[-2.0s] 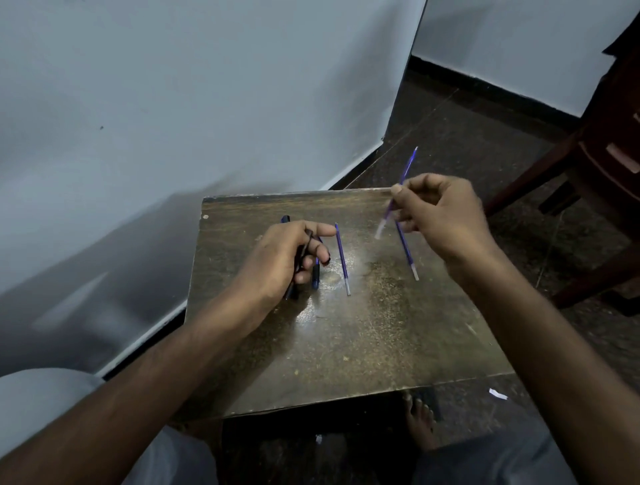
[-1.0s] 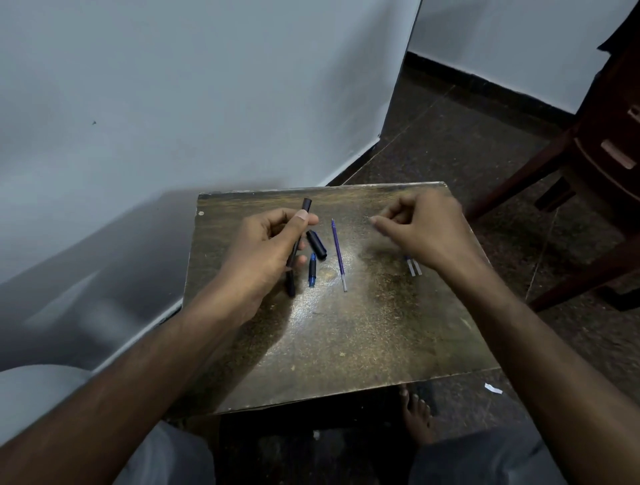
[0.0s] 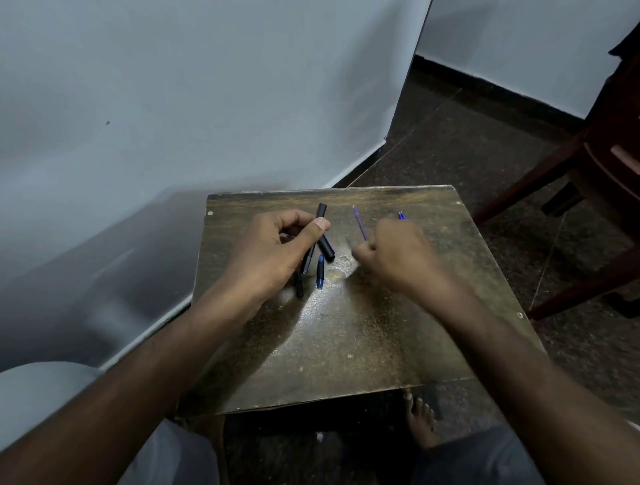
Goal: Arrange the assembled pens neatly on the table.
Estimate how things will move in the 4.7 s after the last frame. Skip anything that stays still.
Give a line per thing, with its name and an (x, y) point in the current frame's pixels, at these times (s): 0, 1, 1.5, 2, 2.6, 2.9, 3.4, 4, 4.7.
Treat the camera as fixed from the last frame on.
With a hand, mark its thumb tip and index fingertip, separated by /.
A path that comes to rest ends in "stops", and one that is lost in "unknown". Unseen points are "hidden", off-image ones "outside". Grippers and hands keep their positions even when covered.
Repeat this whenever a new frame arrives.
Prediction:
black pen barrel: (312, 240) (325, 260) (332, 239) (344, 224) (353, 224) (353, 241) (346, 270) (349, 268) (354, 241)
blue ink refill: (364, 236) (370, 184) (334, 187) (352, 179) (361, 174) (353, 194) (324, 231) (325, 232) hidden
blue pen tip section: (320, 272) (320, 272) (320, 272) (320, 272) (323, 268) (311, 239) (298, 196) (305, 205) (315, 207)
left hand: (323, 218)/(328, 225) (343, 244)/(344, 246) (343, 230)/(340, 213) (326, 220)/(323, 214) (332, 264)/(305, 259) (313, 229)/(310, 255) (297, 193)/(307, 211) (303, 200)/(312, 215) (319, 207)/(322, 214)
right hand: (362, 249)/(378, 261) (356, 201)/(353, 207) (339, 229)/(323, 218) (334, 227)/(335, 199) (342, 225)/(345, 206) (343, 242)/(343, 229) (337, 274)/(327, 259) (340, 267)/(329, 256) (348, 232)/(336, 236)

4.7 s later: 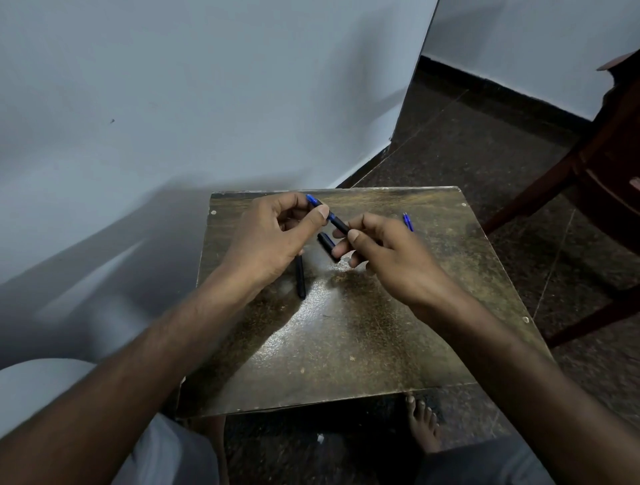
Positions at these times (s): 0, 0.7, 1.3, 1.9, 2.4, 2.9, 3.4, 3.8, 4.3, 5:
black pen barrel: (358, 242) (355, 248) (353, 251) (348, 240) (347, 253) (349, 261) (367, 245) (393, 232) (384, 230) (368, 235)
blue pen tip section: (319, 207) (325, 211) (323, 212) (314, 207) (315, 209) (321, 209) (350, 200) (362, 211) (350, 222) hidden
black pen cap: (328, 246) (328, 246) (328, 246) (328, 246) (328, 246) (328, 246) (332, 252) (316, 219) (316, 219) (324, 222)
left hand: (323, 207)/(325, 214) (330, 214)/(332, 216) (326, 213)/(330, 216) (316, 201)/(323, 201) (314, 201)/(322, 200) (323, 193)/(334, 207) (333, 251)/(340, 242) (322, 225)/(321, 213) (319, 225)/(322, 210) (331, 230)/(332, 215)
right hand: (352, 233)/(340, 236) (348, 218)/(335, 236) (336, 232)/(339, 242) (332, 231)/(335, 234) (336, 229)/(329, 238) (336, 236)/(318, 249) (361, 224)/(346, 236) (377, 225)/(368, 214) (371, 226)/(359, 210) (360, 235)/(353, 237)

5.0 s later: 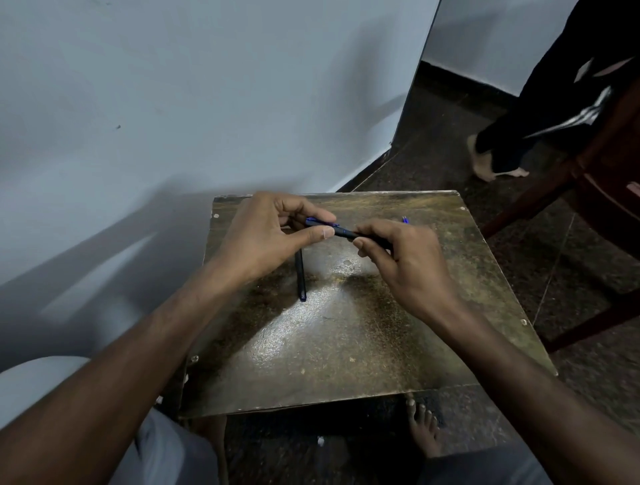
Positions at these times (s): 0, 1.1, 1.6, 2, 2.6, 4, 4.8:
black pen barrel: (368, 238) (352, 269) (348, 272) (340, 273) (341, 273) (353, 271) (353, 271)
black capped pen: (299, 262) (312, 263) (327, 268) (330, 269) (330, 269) (338, 266) (338, 266)
blue ink refill: (406, 220) (406, 220) (406, 220) (406, 220) (406, 220) (402, 253) (382, 265)
blue ink refill: (404, 220) (404, 220) (404, 220) (404, 220) (404, 220) (398, 253) (377, 266)
black pen cap: (324, 226) (344, 235) (337, 236) (332, 237) (335, 237) (349, 236) (349, 236)
left hand: (332, 233)/(332, 219) (325, 256)/(308, 268) (333, 264)/(321, 268) (328, 265)/(324, 265) (335, 271)/(321, 257) (352, 264)/(331, 241) (333, 235)/(326, 223)
right hand: (359, 238)/(353, 240) (347, 256)/(350, 251) (336, 263)/(347, 251) (336, 260)/(342, 252) (346, 257)/(342, 253) (404, 253)/(406, 258) (407, 220)/(409, 228)

